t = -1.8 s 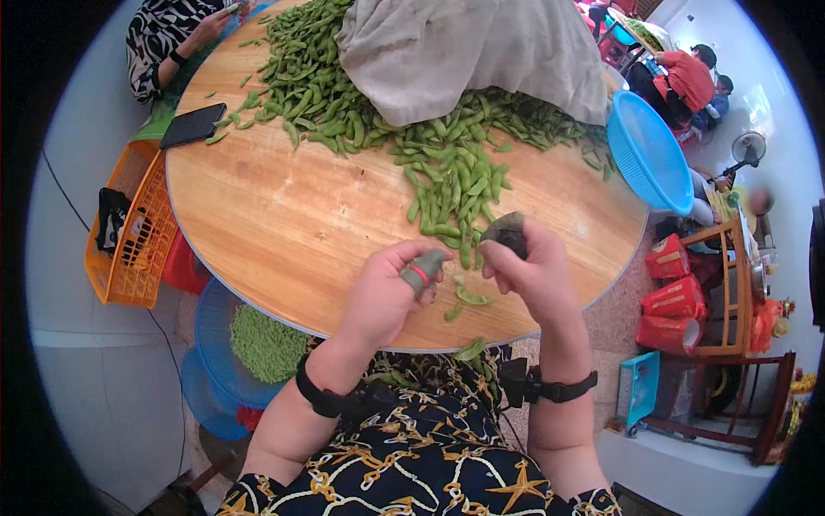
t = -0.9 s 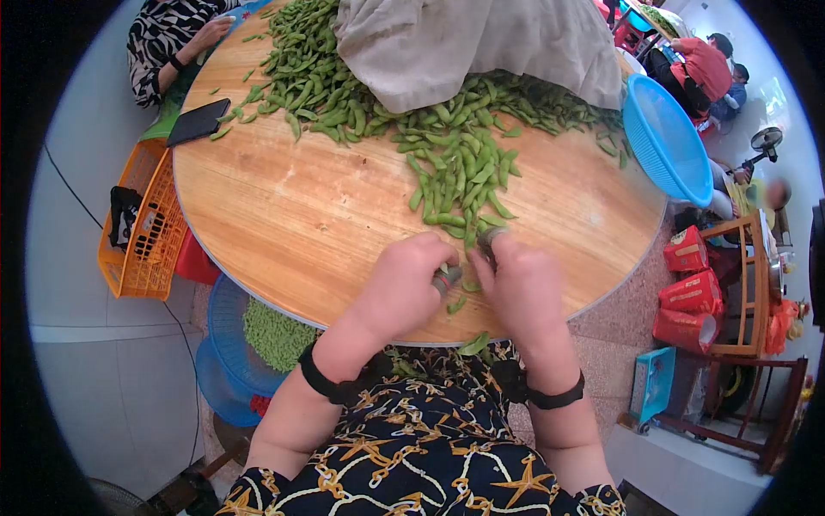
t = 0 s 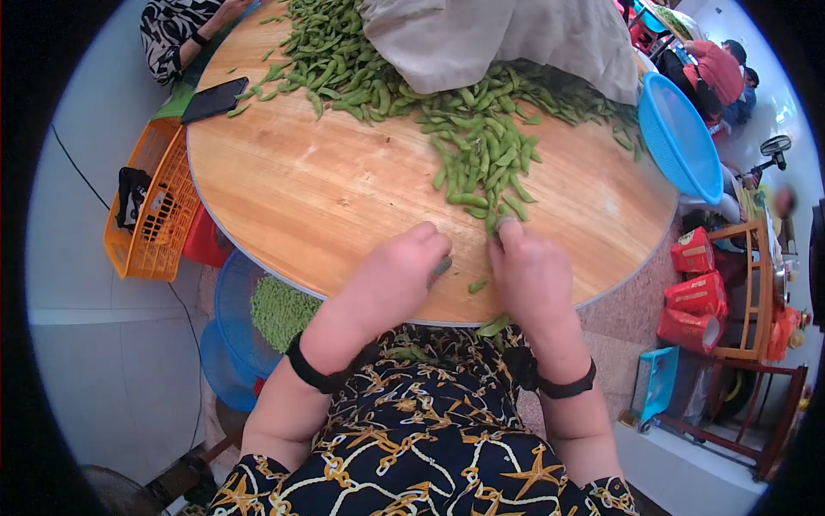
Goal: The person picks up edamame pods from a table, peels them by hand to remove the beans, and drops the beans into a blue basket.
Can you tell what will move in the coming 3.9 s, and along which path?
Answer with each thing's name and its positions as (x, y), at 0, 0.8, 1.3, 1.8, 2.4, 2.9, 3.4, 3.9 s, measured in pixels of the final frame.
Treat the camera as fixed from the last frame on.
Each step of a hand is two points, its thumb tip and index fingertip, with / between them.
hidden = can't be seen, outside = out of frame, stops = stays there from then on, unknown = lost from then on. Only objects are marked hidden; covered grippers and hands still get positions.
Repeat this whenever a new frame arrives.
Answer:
small green edamame pod: (426, 226) (413, 216) stops
green edamame pod: (491, 226) (457, 240) (465, 217) (468, 229) (478, 237) (473, 264) (454, 241) hidden
left hand: (435, 263)/(438, 257) (408, 265)/(410, 235) (467, 228)/(465, 221) (484, 245)/(475, 234) (470, 249)/(473, 227) (467, 261)/(477, 245) (440, 222)/(457, 218) (364, 196)/(365, 179)
right hand: (497, 239)/(510, 245) (469, 250)/(469, 252) (489, 239)/(477, 253) (481, 251)/(476, 258) (491, 242)/(488, 250) (492, 242)/(484, 251) (471, 228)/(468, 236) (433, 236)/(443, 229)

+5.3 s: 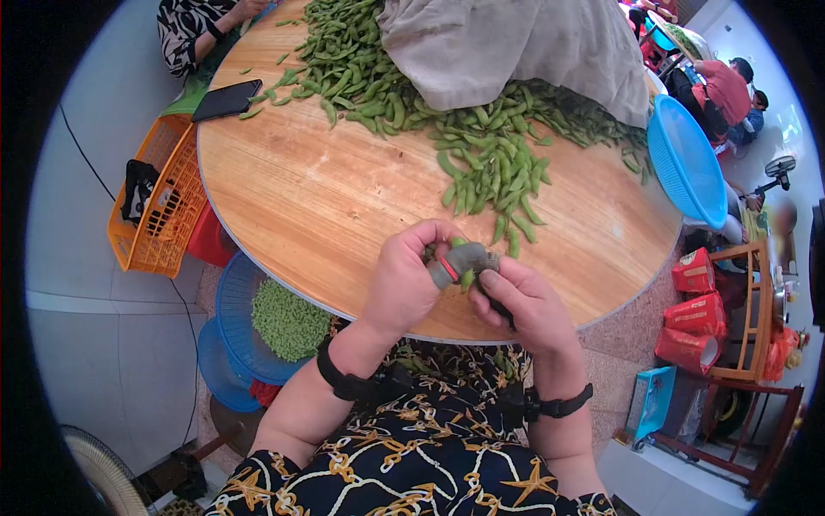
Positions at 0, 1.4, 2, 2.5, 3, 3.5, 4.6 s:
green edamame pod: hidden (474, 250) (466, 234) (470, 243) (485, 287) hidden hidden
green edamame pod: hidden hidden hidden hidden (504, 242) (468, 244) (482, 273)
left hand: (472, 256)/(464, 250) (471, 250)/(475, 208) (457, 241)/(472, 212) (463, 247)/(464, 233) (464, 249)/(473, 233) (469, 244)/(473, 237) (485, 262)/(489, 234)
right hand: (486, 273)/(475, 292) (487, 221)/(478, 225) (480, 215)/(478, 217) (486, 222)/(491, 220) (515, 256)/(528, 245) (481, 262)/(477, 281) (505, 259)/(497, 268)

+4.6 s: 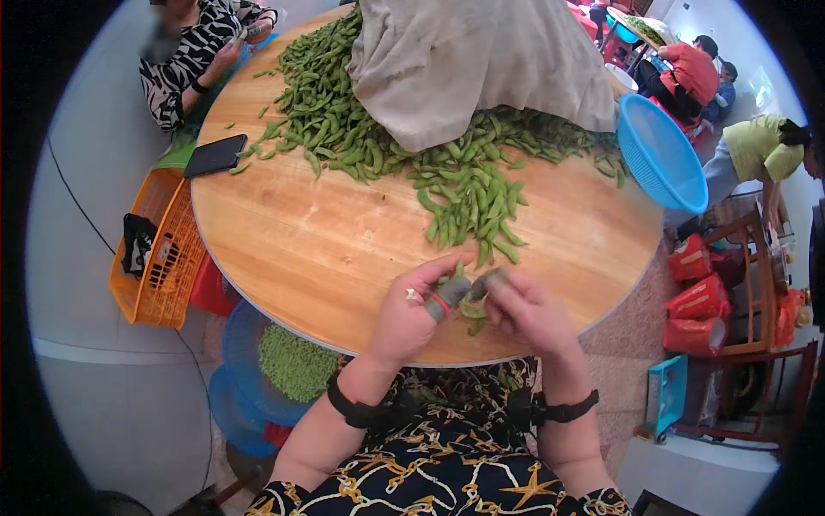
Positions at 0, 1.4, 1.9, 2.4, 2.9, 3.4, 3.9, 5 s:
green edamame pod: hidden (512, 252) (493, 275) (473, 297) (471, 297) hidden hidden hidden
left hand: (469, 290)/(470, 263) (473, 315)/(471, 296) (441, 270)/(443, 265) (468, 310)/(481, 273) (465, 295)/(463, 285) (448, 295)/(452, 289) (454, 300)/(448, 299) (473, 321)/(483, 299)
right hand: (488, 284)/(482, 293) (494, 297)/(489, 302) (490, 273)/(501, 269) (482, 291)/(493, 288) (478, 283)/(479, 282) (469, 307)/(465, 325) (466, 310)/(455, 324) (487, 261)/(497, 258)

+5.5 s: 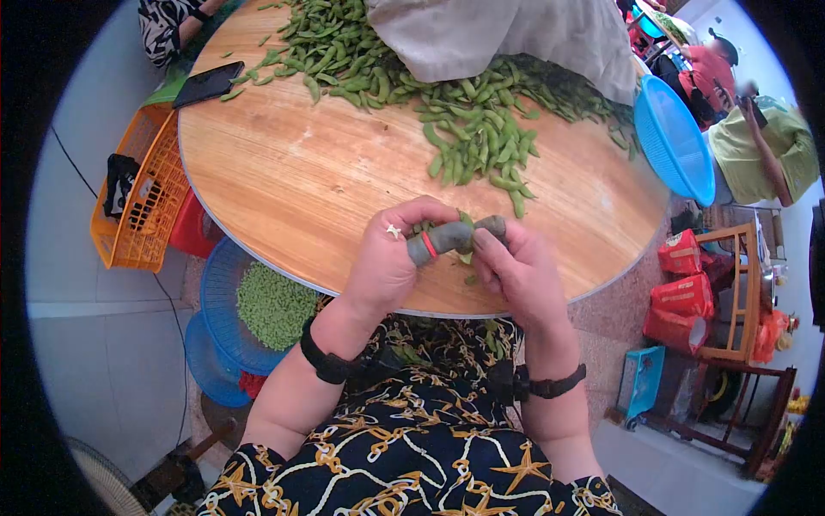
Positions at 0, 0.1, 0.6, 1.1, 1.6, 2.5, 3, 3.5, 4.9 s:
green edamame pod: (465, 222) (460, 229) (460, 247) hidden hidden hidden hidden hidden hidden
green edamame pod: hidden hidden hidden hidden hidden (458, 230) (467, 243) (473, 248) hidden
green edamame pod: hidden hidden hidden hidden hidden (508, 204) (508, 204) (508, 204) (497, 266)
handful of shelled beans: (420, 228) (414, 223) (419, 227) (423, 231) (449, 261) (418, 235) (424, 236) (430, 237) (443, 260)
left hand: (459, 233)/(460, 216) (447, 224)/(449, 216) (453, 234)/(456, 235) (459, 233)/(460, 219) (478, 263)/(489, 235) (454, 229)/(456, 221) (454, 242)/(464, 242) (463, 241)/(469, 225) (481, 270)/(481, 248)
right hand: (477, 235)/(472, 252) (475, 239)/(468, 262) (474, 250)/(469, 274) (483, 238)/(471, 245) (525, 220)/(536, 220) (483, 250)/(471, 272) (480, 255)/(475, 277) (482, 242)/(476, 248) (506, 230)/(497, 217)

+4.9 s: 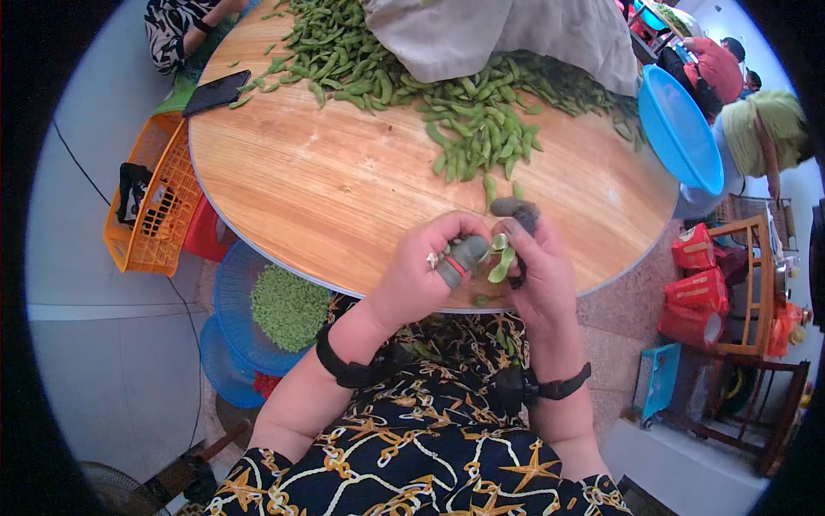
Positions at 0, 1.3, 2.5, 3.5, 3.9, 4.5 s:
green edamame pod: (490, 192) (477, 203) (466, 235) hidden hidden hidden
handful of shelled beans: (446, 253) hidden (432, 235) (452, 221) hidden hidden
left hand: (484, 262)/(483, 240) (463, 237)/(475, 211) (470, 238)/(467, 235) (472, 225)/(473, 192) (470, 242)/(471, 219) (459, 234)/(471, 220)
right hand: (508, 222)/(499, 210) (490, 214)/(503, 211) (484, 247)/(478, 272) (489, 206)/(486, 211) (486, 219)/(491, 224) (474, 218)/(482, 223)

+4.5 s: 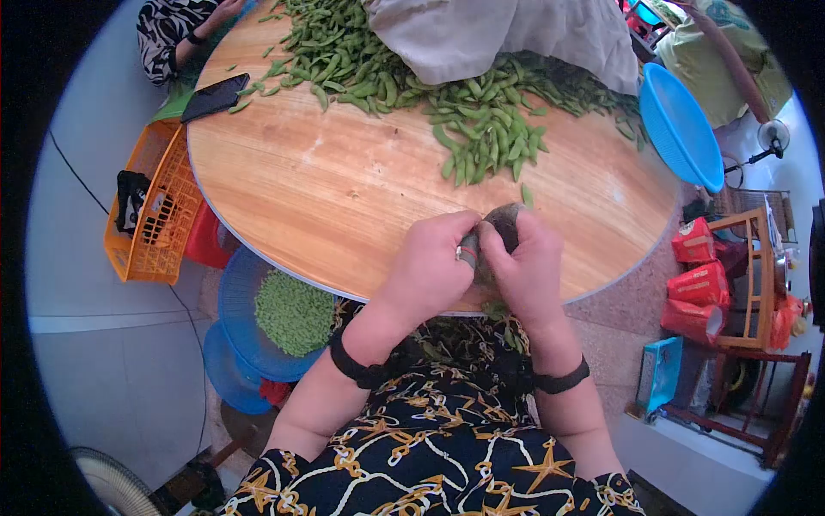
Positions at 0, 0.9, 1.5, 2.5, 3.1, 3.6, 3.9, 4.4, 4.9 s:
green edamame pod: (526, 195) (527, 202) (488, 222) (482, 250) (506, 236) (519, 251) hidden hidden hidden
green edamame pod: hidden hidden hidden hidden hidden hidden (463, 197) (489, 238) (490, 241)
left hand: (470, 238)/(482, 224) (217, 310)/(209, 291) (476, 254)/(493, 226) (479, 215)/(487, 236) (497, 239)/(499, 227) (488, 248)/(513, 216) (467, 205)/(467, 191) (485, 233)/(494, 203) (485, 252)/(498, 193)
right hand: (486, 222)/(493, 227) (545, 202)/(541, 189) (498, 237)/(502, 248) (496, 254)/(498, 274) (514, 242)/(505, 250) (516, 219)/(507, 221) (543, 152)/(546, 152) (499, 235)/(499, 223) (504, 238)/(512, 233)

